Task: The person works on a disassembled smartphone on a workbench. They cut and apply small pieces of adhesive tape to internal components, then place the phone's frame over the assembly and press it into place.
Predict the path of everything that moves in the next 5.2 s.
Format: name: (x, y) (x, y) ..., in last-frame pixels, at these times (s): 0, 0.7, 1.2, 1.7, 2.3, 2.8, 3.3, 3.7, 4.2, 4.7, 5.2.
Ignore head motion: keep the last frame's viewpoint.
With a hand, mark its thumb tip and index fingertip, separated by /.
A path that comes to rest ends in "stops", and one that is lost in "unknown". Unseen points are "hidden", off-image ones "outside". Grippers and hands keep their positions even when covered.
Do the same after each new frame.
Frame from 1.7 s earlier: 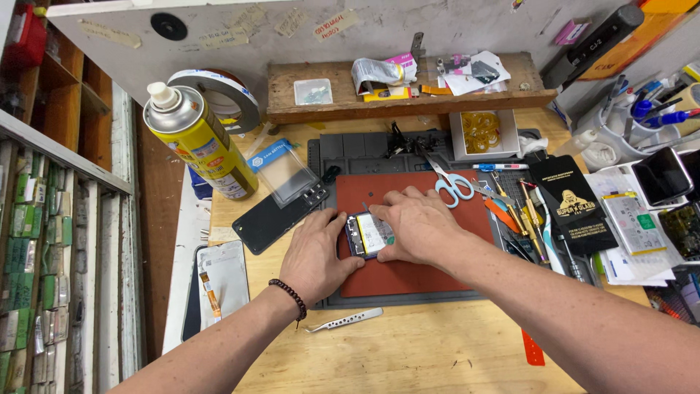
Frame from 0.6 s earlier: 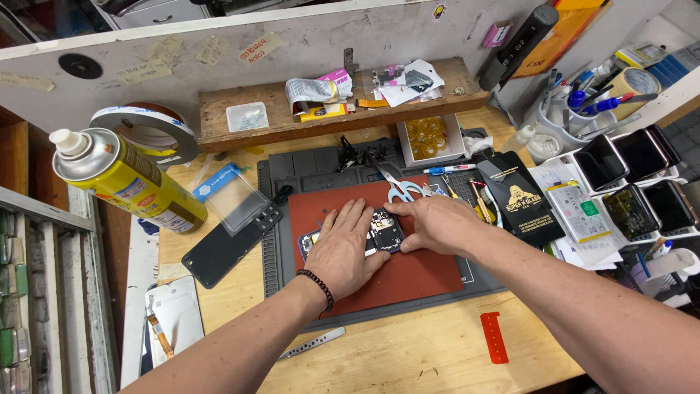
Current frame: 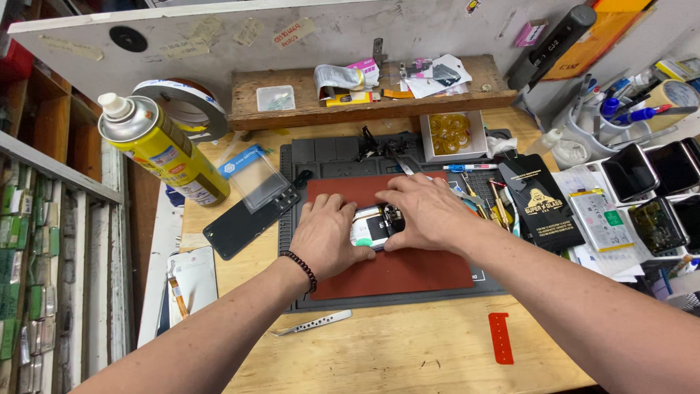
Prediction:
opened smartphone with exposed battery: (364, 229) (353, 230) (343, 234) (335, 236) (344, 234) (353, 230) (376, 226) (379, 227) (394, 225) (380, 228) (379, 234)
left hand: (371, 259)/(354, 209) (335, 266)/(320, 205) (322, 271)/(310, 219) (321, 269)/(309, 220) (337, 266)/(326, 218) (352, 262)/(334, 214) (379, 254)/(367, 216) (385, 258)/(369, 211) (408, 233)/(374, 197) (384, 200)/(384, 199) (398, 241)/(365, 199)
right hand: (392, 252)/(379, 193) (369, 258)/(358, 197) (352, 262)/(341, 215) (331, 268)/(326, 216) (359, 266)/(349, 211) (384, 257)/(372, 190) (409, 251)/(396, 203) (418, 235)/(428, 215) (415, 214)/(409, 210) (400, 204)/(398, 192) (399, 219)/(396, 217)

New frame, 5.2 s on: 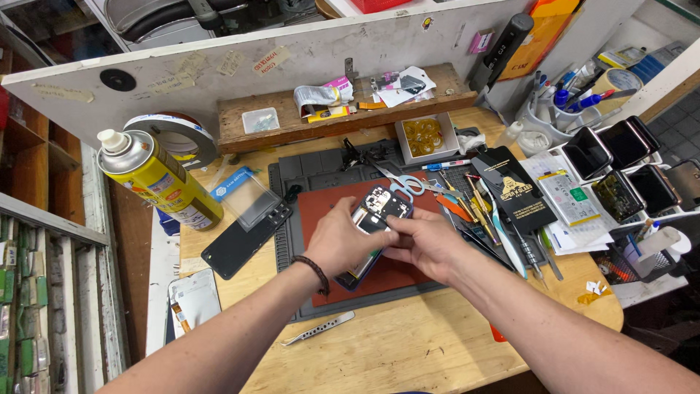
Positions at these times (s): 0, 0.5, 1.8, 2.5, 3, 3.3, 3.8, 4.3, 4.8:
gold precision screwdriver: hidden hidden hidden hidden (514, 186) (499, 171) (412, 174) (409, 183) (414, 184)
left hand: (389, 236)/(354, 202) (376, 263)/(363, 211) (439, 218)/(435, 209) (459, 158)/(454, 170) (474, 179)/(462, 183) (479, 183)/(486, 176) (370, 200)/(374, 192) (325, 181)/(327, 176) (321, 176)/(327, 174)
right hand: (388, 216)/(385, 215) (470, 204)/(472, 200) (473, 202)/(480, 201) (507, 220)/(505, 216) (524, 193)/(528, 193) (496, 177)/(499, 172) (409, 165)/(406, 170) (410, 172)/(405, 180) (417, 170)/(410, 179)

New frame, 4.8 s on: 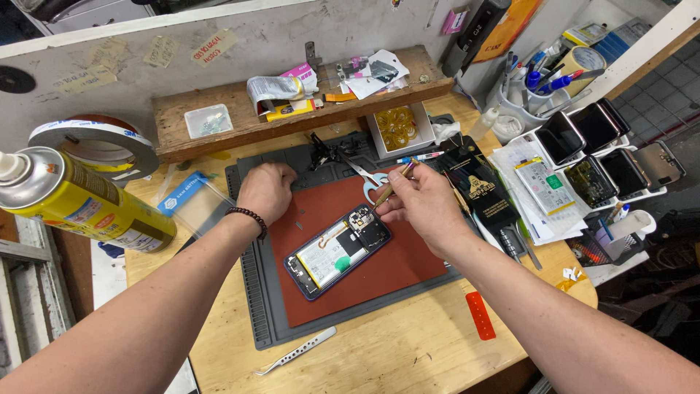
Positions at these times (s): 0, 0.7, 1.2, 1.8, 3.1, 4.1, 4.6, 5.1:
gold precision screwdriver: (392, 187) (399, 172) (374, 145) (375, 149) (353, 190) (354, 198) hidden hidden
left hand: (287, 178)/(294, 176) (300, 179)/(298, 179) (315, 179)/(318, 174) (325, 179)/(328, 172) (326, 230)/(341, 209) (319, 232)/(326, 209) (290, 185)/(297, 180) (294, 185)/(300, 181)
right hand: (394, 172)/(386, 181) (395, 171)/(399, 161) (371, 144)/(392, 105) (373, 145)/(392, 106) (353, 198)/(347, 175) (346, 202)/(344, 182) (360, 201)/(347, 188) (345, 205)/(328, 187)

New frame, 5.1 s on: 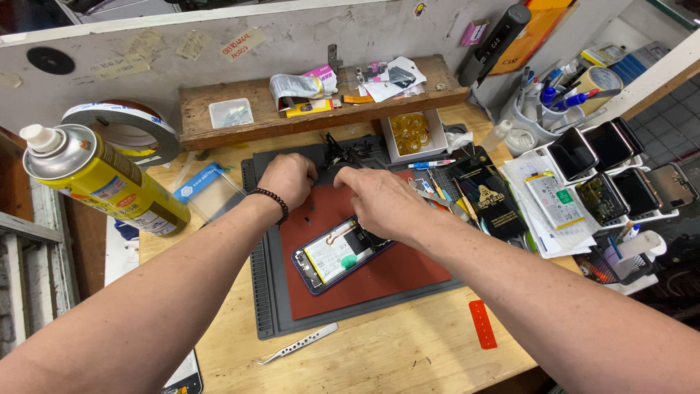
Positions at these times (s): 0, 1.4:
left hand: (306, 182)/(313, 179) (336, 175)/(341, 168)
right hand: (356, 202)/(341, 184) (393, 159)/(393, 139)

